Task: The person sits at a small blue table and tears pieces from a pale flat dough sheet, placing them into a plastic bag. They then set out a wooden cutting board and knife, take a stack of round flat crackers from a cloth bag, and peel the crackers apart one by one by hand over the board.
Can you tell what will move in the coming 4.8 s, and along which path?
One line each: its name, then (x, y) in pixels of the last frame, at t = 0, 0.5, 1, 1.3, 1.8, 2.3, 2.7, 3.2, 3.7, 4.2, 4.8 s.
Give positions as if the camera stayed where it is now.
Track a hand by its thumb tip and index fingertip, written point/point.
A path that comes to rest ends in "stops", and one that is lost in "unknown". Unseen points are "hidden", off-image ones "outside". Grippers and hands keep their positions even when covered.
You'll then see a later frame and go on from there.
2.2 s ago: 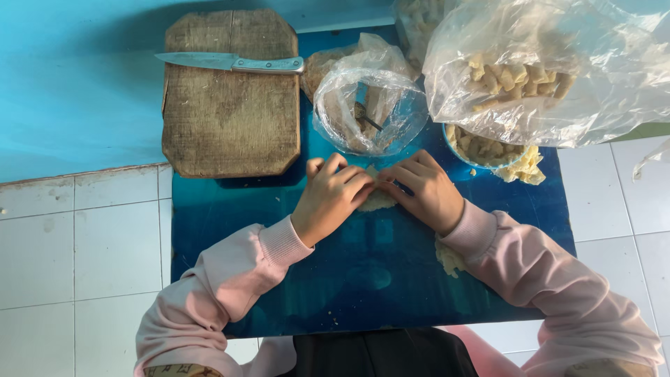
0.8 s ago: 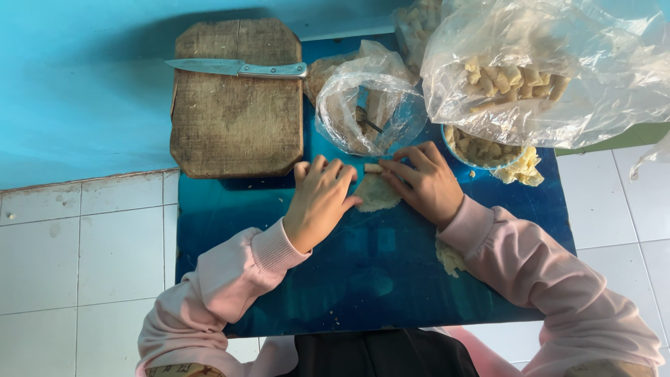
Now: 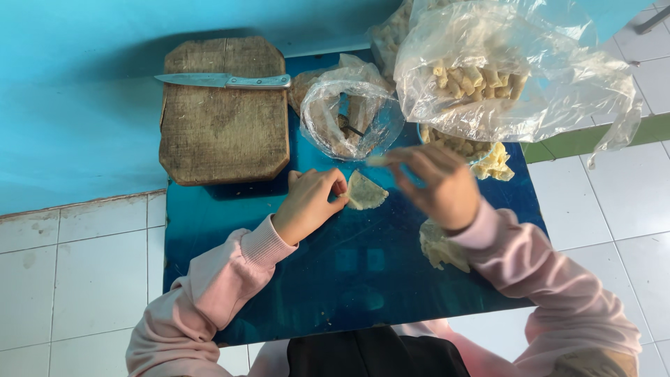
large clear plastic bag of dough rolls: (497, 76) (494, 75) (490, 63) (489, 62) (480, 79) (481, 82) (485, 81) (497, 75) stops
left hand: (348, 200)/(341, 191) (345, 210)/(344, 184) (339, 213)/(341, 184) (338, 213)/(341, 186) (330, 221)/(340, 189) (338, 216)/(347, 194) (339, 215)/(346, 196) (347, 209)/(351, 199) (349, 206)/(351, 199) (349, 213)/(350, 205) (345, 208)/(347, 201)
right hand: (393, 167)/(395, 159) (484, 85)/(485, 81) (511, 16)/outside outside (469, 69)/(482, 67) (462, 94)/(464, 85) (478, 89)/(488, 85) (399, 163)/(400, 150) (374, 135)/(365, 119) (362, 127)/(352, 115) (376, 133)/(372, 125)

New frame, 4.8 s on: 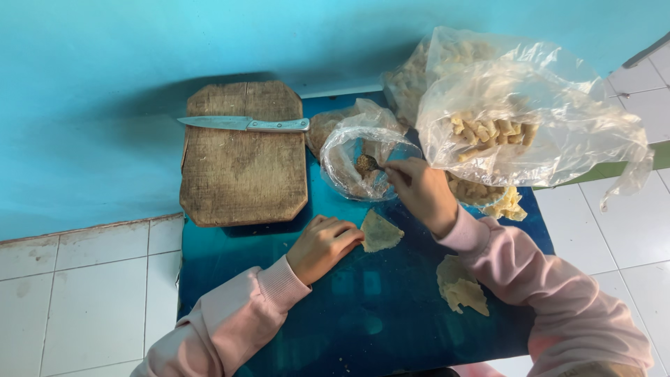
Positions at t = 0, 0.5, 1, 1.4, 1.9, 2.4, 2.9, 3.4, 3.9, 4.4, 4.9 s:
small metal spoon: (374, 165) (400, 200) (384, 228) (389, 229) (401, 228) (386, 216) (361, 167) stops
right hand: (389, 172)/(385, 163) (428, 210)/(419, 202) (409, 243)/(399, 230) (425, 252)/(402, 231) (422, 236)/(416, 227) (411, 220)/(404, 211) (372, 181)/(371, 169) (409, 243)/(397, 230) (401, 237)/(389, 227) (385, 246)/(382, 235) (390, 252)/(380, 238)

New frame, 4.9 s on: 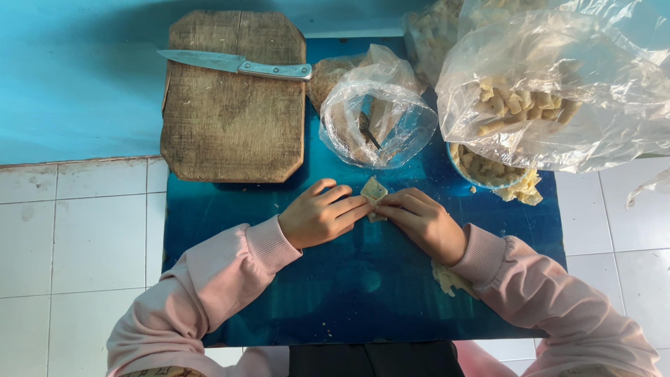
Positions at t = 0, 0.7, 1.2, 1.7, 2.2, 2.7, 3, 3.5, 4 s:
left hand: (354, 217)/(368, 205) (364, 226)/(367, 207) (370, 211)/(367, 205) (369, 206)/(368, 187) (366, 206)/(367, 198) (368, 218)/(361, 207) (367, 206)/(362, 203) (371, 202)/(359, 195) (371, 202)/(369, 196)
right hand: (387, 222)/(379, 207) (400, 226)/(383, 213) (389, 210)/(388, 202) (387, 207)/(387, 196) (388, 203)/(383, 196) (389, 216)/(384, 200) (387, 210)/(388, 201) (383, 199)/(389, 193) (383, 200)/(383, 194)

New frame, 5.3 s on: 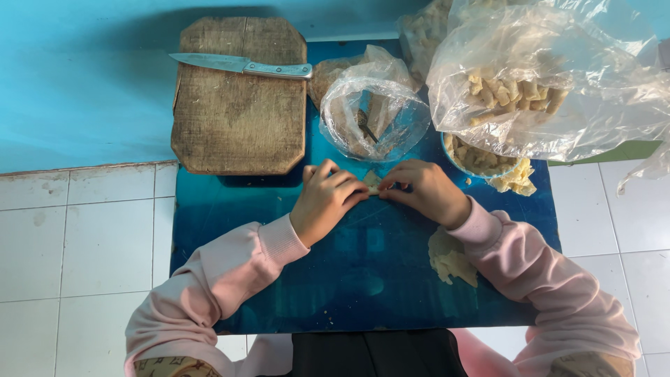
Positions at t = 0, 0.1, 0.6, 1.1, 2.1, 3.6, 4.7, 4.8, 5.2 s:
triangular dough wrapper: (372, 185) (373, 185) (372, 183) (371, 184) (369, 182) (367, 165) hidden hidden hidden
left hand: (367, 198)/(363, 191) (368, 195)/(363, 189) (369, 188)/(357, 184) (367, 188)/(360, 182) (367, 194)/(363, 178) (364, 185)/(364, 164) (379, 242)/(397, 241) stops
right hand: (383, 197)/(382, 189) (384, 192)/(382, 185) (382, 186)/(386, 178) (382, 194)/(374, 184) (381, 188)/(379, 179) (377, 174)/(375, 160) (504, 74)/(511, 84) (501, 73)/(508, 82) (492, 78)/(494, 76)

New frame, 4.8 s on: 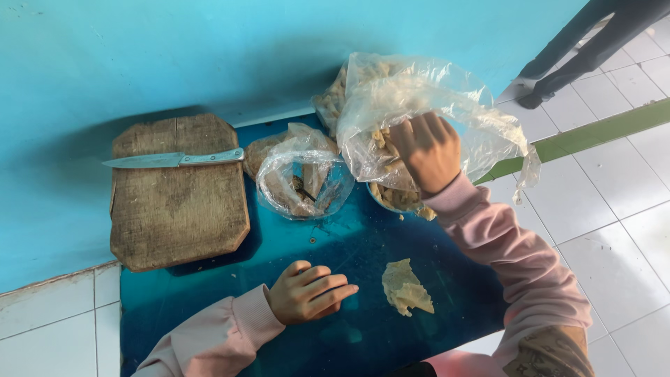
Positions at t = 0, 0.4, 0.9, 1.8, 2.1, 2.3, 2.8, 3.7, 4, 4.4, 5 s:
wooden cutting board: (179, 193) (179, 193) (179, 193) (160, 225) (117, 333) (149, 350) (302, 304) (328, 297) (325, 298) (321, 293) (321, 293)
kitchen knife: (176, 160) (176, 160) (176, 160) (174, 169) (163, 239) (216, 260) (362, 259) (426, 240) (421, 247) stops
ragged pale dough sheet: (405, 288) (405, 288) (405, 288) (405, 288) (405, 288) (405, 288) (405, 288) (405, 288) (405, 288) (414, 281) (445, 200)
left hand: (340, 293)/(356, 287) (338, 291)/(355, 285) (313, 263)/(302, 248) (180, 270)/(185, 252) outside/(101, 369) outside (237, 323)/(255, 302) (274, 311)/(256, 308) (265, 310)/(254, 300) (259, 314)/(248, 314) (260, 314)/(246, 314)
right hand: (400, 127)/(407, 133) (396, 131)/(397, 130) (372, 209)/(373, 193) (239, 173)/(235, 165) (233, 241)/(215, 217) (275, 276)/(264, 229) (381, 279)/(372, 253) (454, 268)/(453, 250) (435, 282)/(442, 253) (421, 297)/(423, 282) (453, 181)/(466, 186)

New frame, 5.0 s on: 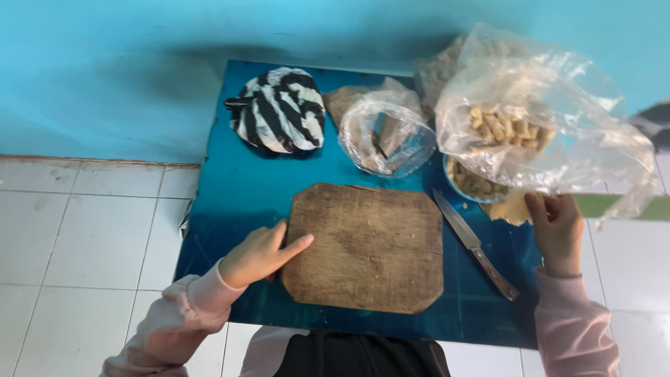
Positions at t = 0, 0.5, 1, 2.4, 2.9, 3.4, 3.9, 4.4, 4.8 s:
ragged pale dough sheet: (513, 207) (512, 207) (512, 208) (499, 206) (499, 206) (499, 206) (499, 206) (499, 206) hidden
black and white striped bag: (278, 110) (278, 110) (287, 113) (281, 138) (284, 136) (301, 124) (313, 114) (313, 135) (310, 130)
left hand: (295, 247)/(283, 244) (301, 197)/(281, 204) (275, 113)/(259, 103) (276, 152)/(246, 133) (265, 163)/(257, 126) (250, 156)/(225, 114) (255, 150)/(251, 144) (278, 162)/(237, 122) (290, 171)/(240, 126)
right hand: (529, 192)/(540, 203) (531, 205)/(537, 207) (522, 210)/(531, 211) (363, 181)/(345, 158) (312, 156)/(295, 147) (379, 116)/(417, 102) (340, 135)/(327, 135) (342, 140)/(330, 127) (300, 159)/(289, 132)

